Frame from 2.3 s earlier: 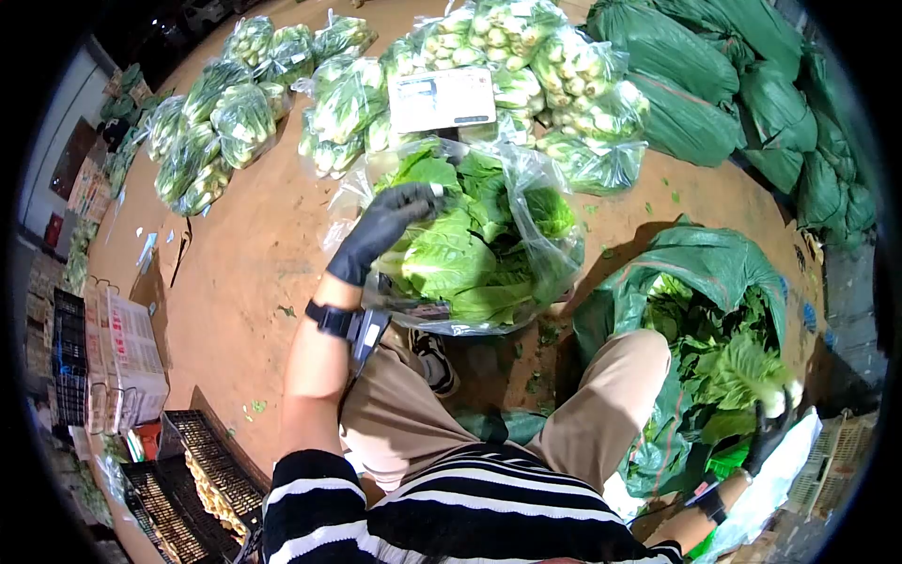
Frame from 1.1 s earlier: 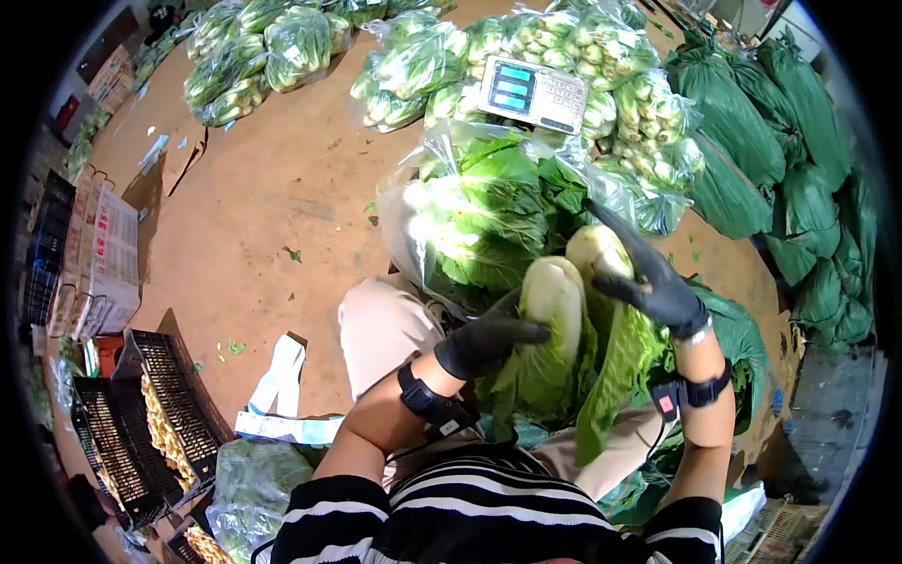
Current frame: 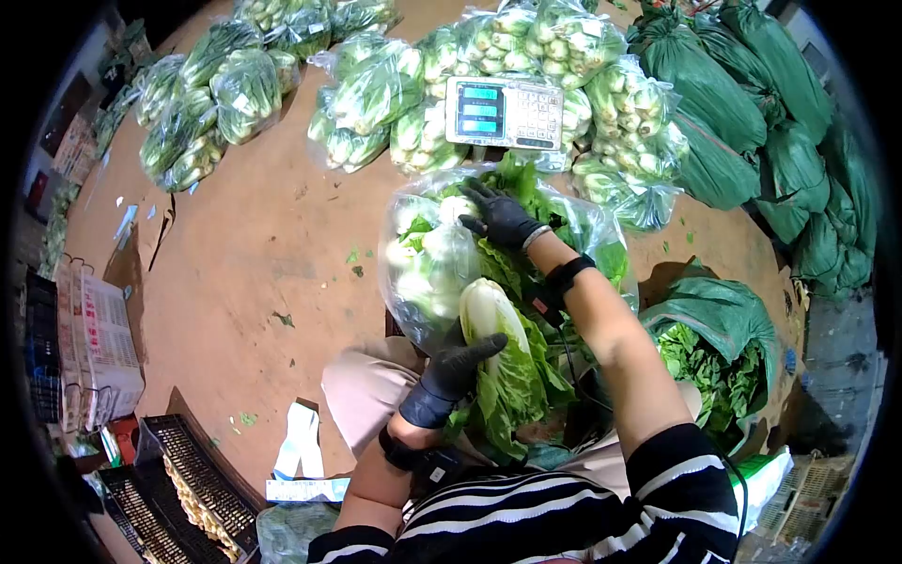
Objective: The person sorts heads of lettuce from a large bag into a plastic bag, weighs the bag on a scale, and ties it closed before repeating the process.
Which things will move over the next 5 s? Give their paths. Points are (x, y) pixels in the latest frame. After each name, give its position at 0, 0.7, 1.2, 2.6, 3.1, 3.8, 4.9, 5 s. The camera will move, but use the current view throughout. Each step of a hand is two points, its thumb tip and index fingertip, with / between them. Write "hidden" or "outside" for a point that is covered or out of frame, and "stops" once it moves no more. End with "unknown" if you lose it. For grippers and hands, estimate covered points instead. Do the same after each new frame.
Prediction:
clear plastic bag of lettuce: (500, 261) (500, 261) (509, 272) (526, 264) (532, 268) (530, 266) (516, 264) (514, 265)
head of romaine lettuce: (500, 233) (571, 261) hidden hidden hidden hidden hidden hidden
head of romaine lettuce: (503, 355) (658, 431) (650, 436) hidden hidden hidden hidden hidden
left hand: (500, 336)/(499, 305) (605, 388)/(603, 334) (454, 265)/(440, 247) (517, 267)/(517, 228) (405, 249)/(396, 221) (381, 155)/(425, 161) (425, 163)/(443, 163) (427, 157)/(445, 158)
right hand: (467, 212)/(468, 180) (719, 436)/(730, 398) (659, 445)/(676, 435) (711, 189)/(685, 178) (687, 248)/(688, 232) (470, 234)/(479, 195) (479, 196)/(474, 185) (481, 199)/(476, 186)

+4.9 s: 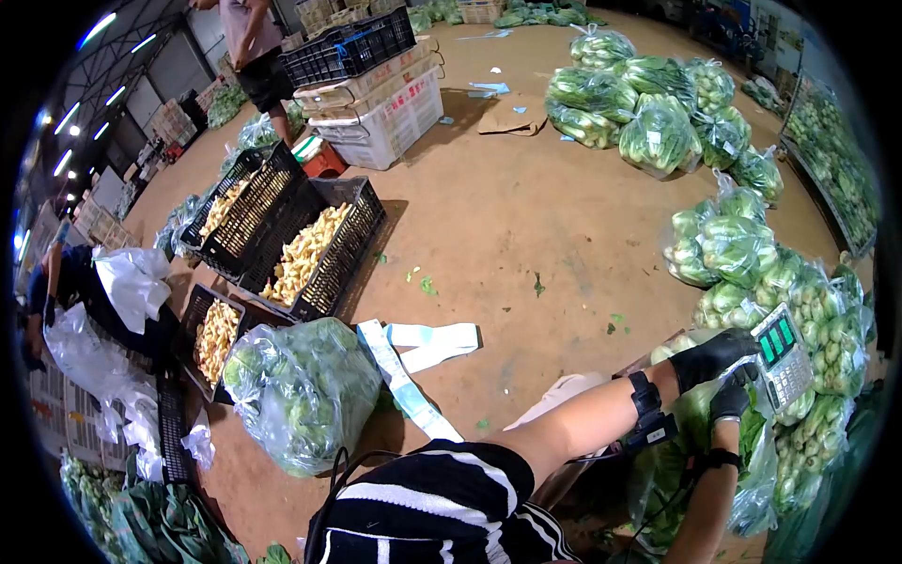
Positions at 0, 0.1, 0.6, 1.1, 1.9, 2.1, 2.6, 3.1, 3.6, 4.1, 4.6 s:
clear plastic bag of lettuce: (691, 444) (688, 443) (720, 459) (697, 472) (716, 466) (721, 427) (796, 424) (750, 433) (718, 414) (698, 430) (698, 435)
left hand: (758, 343)/(761, 354) (760, 341)/(762, 351) (721, 356)/(726, 348) (713, 428)/(708, 423) (695, 327)/(677, 350) (691, 312)/(672, 339) (837, 200)/(844, 212) (778, 382)/(787, 380) (777, 413)/(781, 410) (761, 394)/(763, 388) (710, 350)/(710, 344)
right hand: (722, 385)/(725, 375) (719, 388)/(724, 378) (771, 428)/(779, 414) unknown

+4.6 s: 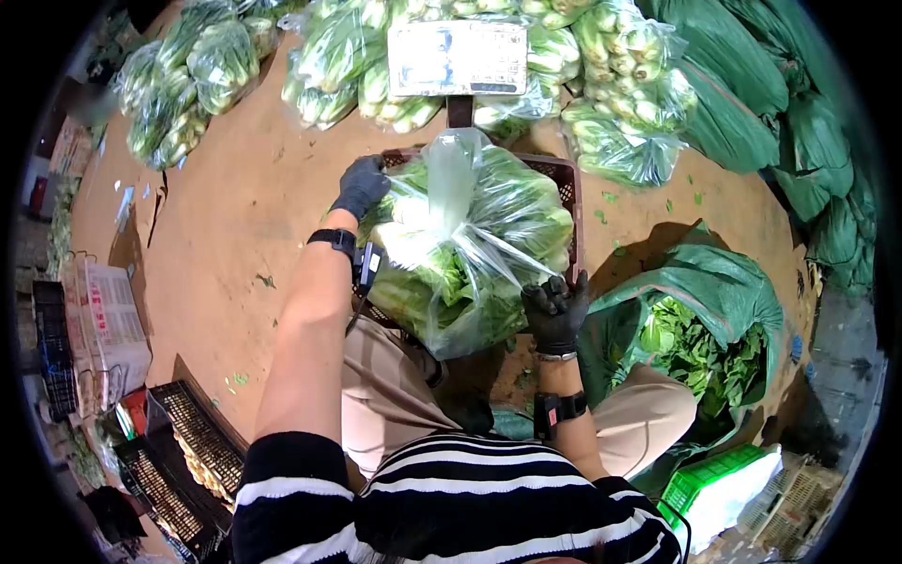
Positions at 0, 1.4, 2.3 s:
left hand: (387, 168)/(385, 161) (435, 133)/(428, 111) (447, 162)/(453, 156)
right hand: (587, 269)/(568, 289) (492, 277)/(488, 266) (524, 287)/(508, 279)

